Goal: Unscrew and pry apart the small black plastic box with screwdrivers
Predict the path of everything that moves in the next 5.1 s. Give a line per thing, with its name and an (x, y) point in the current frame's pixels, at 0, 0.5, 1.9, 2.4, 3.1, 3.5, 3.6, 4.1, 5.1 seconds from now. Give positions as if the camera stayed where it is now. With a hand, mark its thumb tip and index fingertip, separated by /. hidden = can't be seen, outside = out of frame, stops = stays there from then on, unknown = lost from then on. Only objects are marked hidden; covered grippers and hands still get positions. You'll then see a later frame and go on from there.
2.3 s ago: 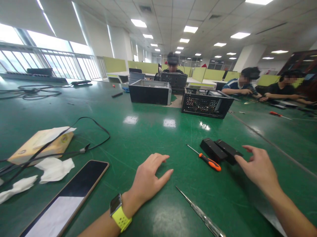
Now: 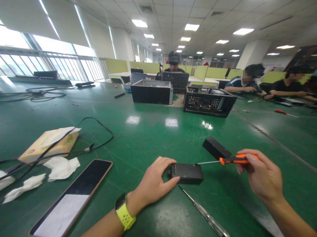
orange and black screwdriver: (229, 161) (226, 158) (205, 157) (208, 162) (202, 163) stops
slim silver screwdriver: (203, 212) (203, 212) (203, 212) (203, 212) (203, 212) (203, 212) (203, 212) (219, 204) (213, 207)
right hand: (246, 155)/(239, 155) (240, 153)/(235, 147) (211, 147)/(212, 148) (213, 156)/(210, 151) (207, 169)/(205, 164) (206, 174)/(205, 175) (202, 188)/(211, 193) (226, 215)/(235, 220) (221, 214)/(235, 225)

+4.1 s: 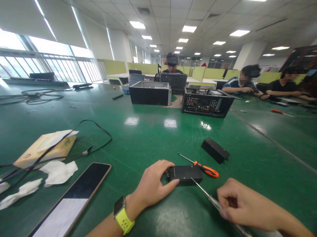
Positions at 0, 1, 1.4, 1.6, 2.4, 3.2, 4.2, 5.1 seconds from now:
small black plastic box: (215, 151) (215, 151) (215, 151) (215, 151) (215, 151) (215, 151) (181, 172) (180, 174)
small black plastic box: (186, 174) (184, 175) (185, 174) (185, 174) (185, 175) (237, 153) (235, 151) (235, 151)
orange and black screwdriver: (200, 166) (200, 166) (200, 166) (200, 166) (200, 166) (200, 166) (200, 166) (217, 162)
slim silver screwdriver: (218, 205) (212, 208) (207, 206) (204, 207) (198, 214) stops
left hand: (176, 181)/(176, 168) (175, 181)/(175, 168) (176, 181)/(176, 168) (176, 181)/(176, 168) (177, 182)/(176, 171) (176, 179)/(177, 164) (178, 179)/(175, 160) (176, 177)/(175, 167)
right hand: (225, 216)/(233, 221) (220, 215)/(234, 225) (205, 206)/(220, 219) (199, 205)/(211, 218) (202, 200)/(211, 204) (239, 152)/(245, 154) (193, 182)/(187, 164) (230, 157)/(225, 157)

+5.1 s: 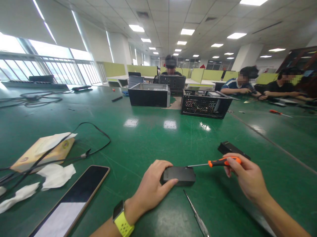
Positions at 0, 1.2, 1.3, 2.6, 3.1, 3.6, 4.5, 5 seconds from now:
orange and black screwdriver: (216, 163) (206, 158) (203, 161) (202, 167) (198, 165) stops
slim silver screwdriver: (197, 217) (197, 217) (197, 217) (197, 217) (197, 217) (199, 221) (200, 211) (191, 212)
right hand: (229, 159)/(224, 159) (211, 141)/(214, 148) (209, 144)/(212, 152) (203, 157)/(206, 160) (203, 167)/(204, 165) (210, 233)/(222, 236) (190, 209)/(206, 213) (186, 215)/(199, 217)

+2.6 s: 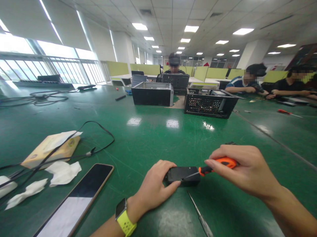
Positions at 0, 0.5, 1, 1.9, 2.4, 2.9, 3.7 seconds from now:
small black plastic box: (183, 176) (182, 176) (184, 177) (184, 177) (184, 176) (184, 177) (228, 155)
orange and black screwdriver: (208, 169) (201, 165) stops
slim silver screwdriver: (201, 218) (201, 218) (203, 223) (204, 213) (194, 214) (207, 221) (207, 221)
right hand: (208, 159)/(211, 161) (207, 168)/(208, 166) (214, 236)/outside (194, 210)/(210, 215) (189, 216)/(203, 218) (200, 203)/(215, 212) (228, 156)/(236, 153)

